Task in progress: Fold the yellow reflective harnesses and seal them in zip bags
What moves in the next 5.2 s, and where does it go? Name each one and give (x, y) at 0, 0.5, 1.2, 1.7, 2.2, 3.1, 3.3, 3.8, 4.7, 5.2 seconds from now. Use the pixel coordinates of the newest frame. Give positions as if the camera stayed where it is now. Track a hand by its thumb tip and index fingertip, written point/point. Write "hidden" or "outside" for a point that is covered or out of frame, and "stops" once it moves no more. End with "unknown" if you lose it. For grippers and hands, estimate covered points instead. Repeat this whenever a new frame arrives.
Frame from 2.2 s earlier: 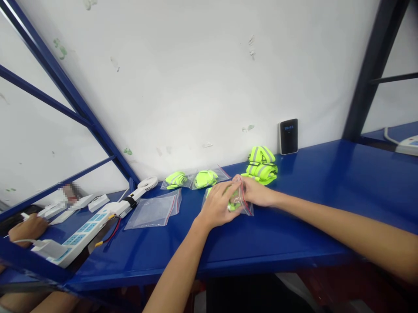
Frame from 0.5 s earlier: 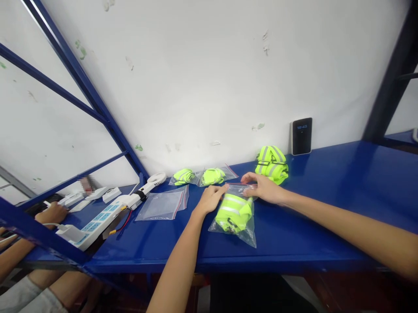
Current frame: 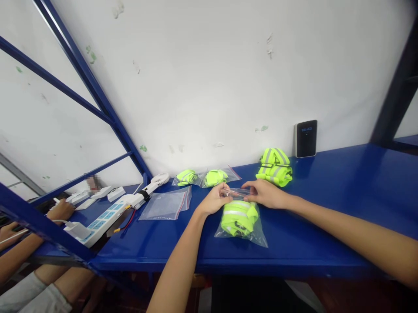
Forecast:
zip bag with folded yellow harness: (240, 217) (239, 218) (245, 226) (245, 226) (246, 226) (244, 226) (241, 226) (235, 222) (212, 153) (223, 165)
left hand: (236, 199)/(230, 193) (232, 192)/(229, 190) (235, 194)/(234, 195) (236, 194)/(235, 195) (235, 193)/(235, 196) (237, 194)/(236, 197) (233, 194)/(233, 197) (228, 192)/(228, 195) (195, 191)/(199, 195) (209, 203)/(210, 210)
right hand: (244, 199)/(242, 191) (242, 199)/(245, 198) (244, 195)/(245, 198) (244, 196)/(243, 199) (244, 194)/(245, 198) (241, 196)/(245, 200) (244, 196)/(249, 200) (247, 195)/(260, 197) (228, 114)/(231, 132) (269, 169)/(273, 166)

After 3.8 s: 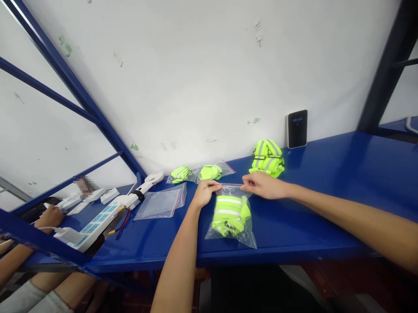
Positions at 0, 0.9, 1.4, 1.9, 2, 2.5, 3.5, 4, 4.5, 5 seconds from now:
zip bag with folded yellow harness: (231, 215) (204, 148) (216, 160) stops
yellow reflective harness: (267, 166) (267, 166) (264, 164) (236, 205) (233, 213) (235, 205) (259, 229) (246, 232) (248, 234) (245, 232)
left hand: (222, 186)/(223, 189) (189, 188)/(193, 192) (204, 198)/(205, 205) (210, 200)/(212, 194) (216, 205)/(218, 193) (227, 202)/(225, 179) (228, 188)/(228, 198) (230, 193)/(227, 175) (225, 195)/(227, 182) (220, 182)/(225, 181)
right hand: (241, 188)/(253, 190) (217, 107)/(222, 126) (262, 161)/(266, 158) (244, 203)/(233, 194) (244, 212)/(229, 203) (241, 192)/(231, 181) (248, 195)/(232, 184) (241, 180)/(239, 178) (239, 183)/(234, 178) (250, 198)/(243, 197)

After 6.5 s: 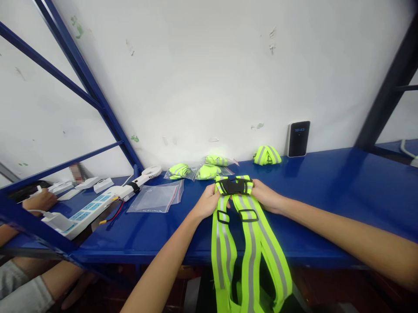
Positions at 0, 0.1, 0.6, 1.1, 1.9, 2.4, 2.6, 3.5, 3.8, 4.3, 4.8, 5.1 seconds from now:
yellow reflective harness: (242, 235) (241, 235) (240, 237) (240, 232) (231, 225) (228, 224) (228, 224) (235, 230) (235, 231) (232, 230) stops
left hand: (229, 187)/(233, 194) (229, 188)/(233, 189) (230, 196)/(232, 188) (232, 192)/(236, 187) (226, 191)/(226, 185) (220, 189)/(223, 183) (221, 188)/(224, 181) (224, 190)/(225, 180) (226, 191)/(226, 179) (221, 190)/(213, 170) (210, 174)/(221, 173) (210, 175)/(219, 176)
right hand: (236, 194)/(229, 189) (235, 194)/(229, 187) (236, 192)/(230, 185) (240, 190)/(229, 187) (228, 189)/(221, 186) (220, 194)/(215, 182) (221, 191)/(217, 182) (226, 183)/(219, 180) (226, 185)/(226, 163) (229, 182)/(231, 164) (230, 183)/(229, 173) (229, 184)/(227, 176)

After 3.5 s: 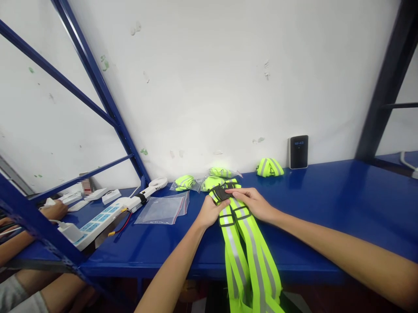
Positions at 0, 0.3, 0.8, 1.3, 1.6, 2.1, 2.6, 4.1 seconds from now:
yellow reflective harness: (243, 242) (243, 243) (240, 242) (239, 243) (238, 242) (232, 236) (236, 240) (240, 233)
left hand: (231, 201)/(231, 191) (233, 202)/(232, 191) (227, 201)/(219, 182) (217, 185)/(227, 185) (217, 186)/(225, 188) (222, 191)/(215, 180) (224, 197)/(218, 189) (227, 197)/(221, 190)
right hand: (233, 194)/(225, 192) (233, 196)/(231, 175) (235, 194)/(236, 176) (236, 194)/(235, 185) (235, 195)/(233, 188) (233, 197)/(232, 180) (233, 197)/(230, 187) (233, 201)/(232, 183)

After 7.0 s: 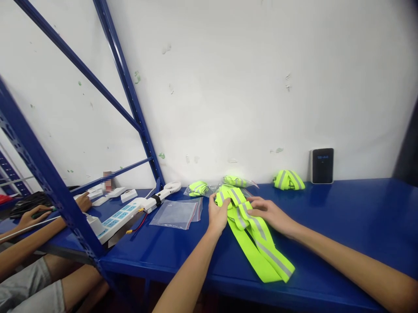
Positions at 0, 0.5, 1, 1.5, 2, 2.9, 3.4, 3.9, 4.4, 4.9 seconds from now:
yellow reflective harness: (247, 226) (251, 231) (252, 230) (251, 230) (250, 228) (249, 226) (250, 226) (250, 227) (247, 216) (248, 216)
left hand: (229, 199)/(220, 192) (232, 200)/(228, 194) (234, 200)/(231, 194) (233, 200)/(231, 194) (233, 200)/(231, 194) (243, 207)/(236, 193) (246, 210)/(239, 198) (247, 214)/(242, 202) (240, 211)/(240, 202) (246, 211)/(237, 195)
right hand: (247, 211)/(248, 214) (246, 209)/(253, 220) (245, 210)/(244, 213) (249, 207)/(246, 210) (247, 208)/(244, 208) (249, 209)/(245, 197) (251, 210)/(252, 185) (250, 214)/(248, 191) (253, 205)/(243, 198) (258, 220)/(248, 190)

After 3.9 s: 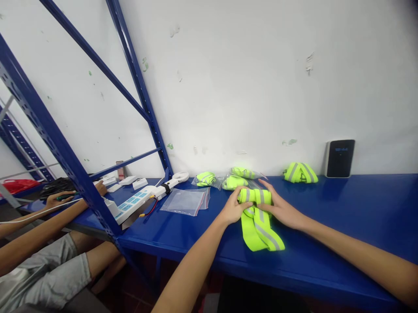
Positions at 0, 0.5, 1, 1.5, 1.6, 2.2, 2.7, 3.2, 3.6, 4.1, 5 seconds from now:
yellow reflective harness: (258, 216) (255, 205) (256, 205) (253, 202) (253, 202) (249, 192) (252, 194) (255, 197) (253, 201) (253, 202) (242, 195)
left hand: (255, 204)/(250, 192) (248, 201)/(248, 192) (254, 200)/(245, 185) (254, 203)/(245, 185) (254, 204)/(244, 185) (249, 196)/(241, 182) (251, 201)/(241, 184) (248, 194)/(244, 185) (248, 192)/(246, 189) (249, 192)/(245, 193) (236, 187)/(236, 189)
right hand: (258, 204)/(257, 181) (261, 195)/(252, 188) (266, 209)/(257, 181) (260, 208)/(254, 188) (258, 204)/(254, 189) (260, 208)/(256, 182) (257, 202)/(257, 179) (258, 196)/(256, 186) (254, 196)/(257, 192) (256, 184)/(257, 194) (243, 190)/(246, 187)

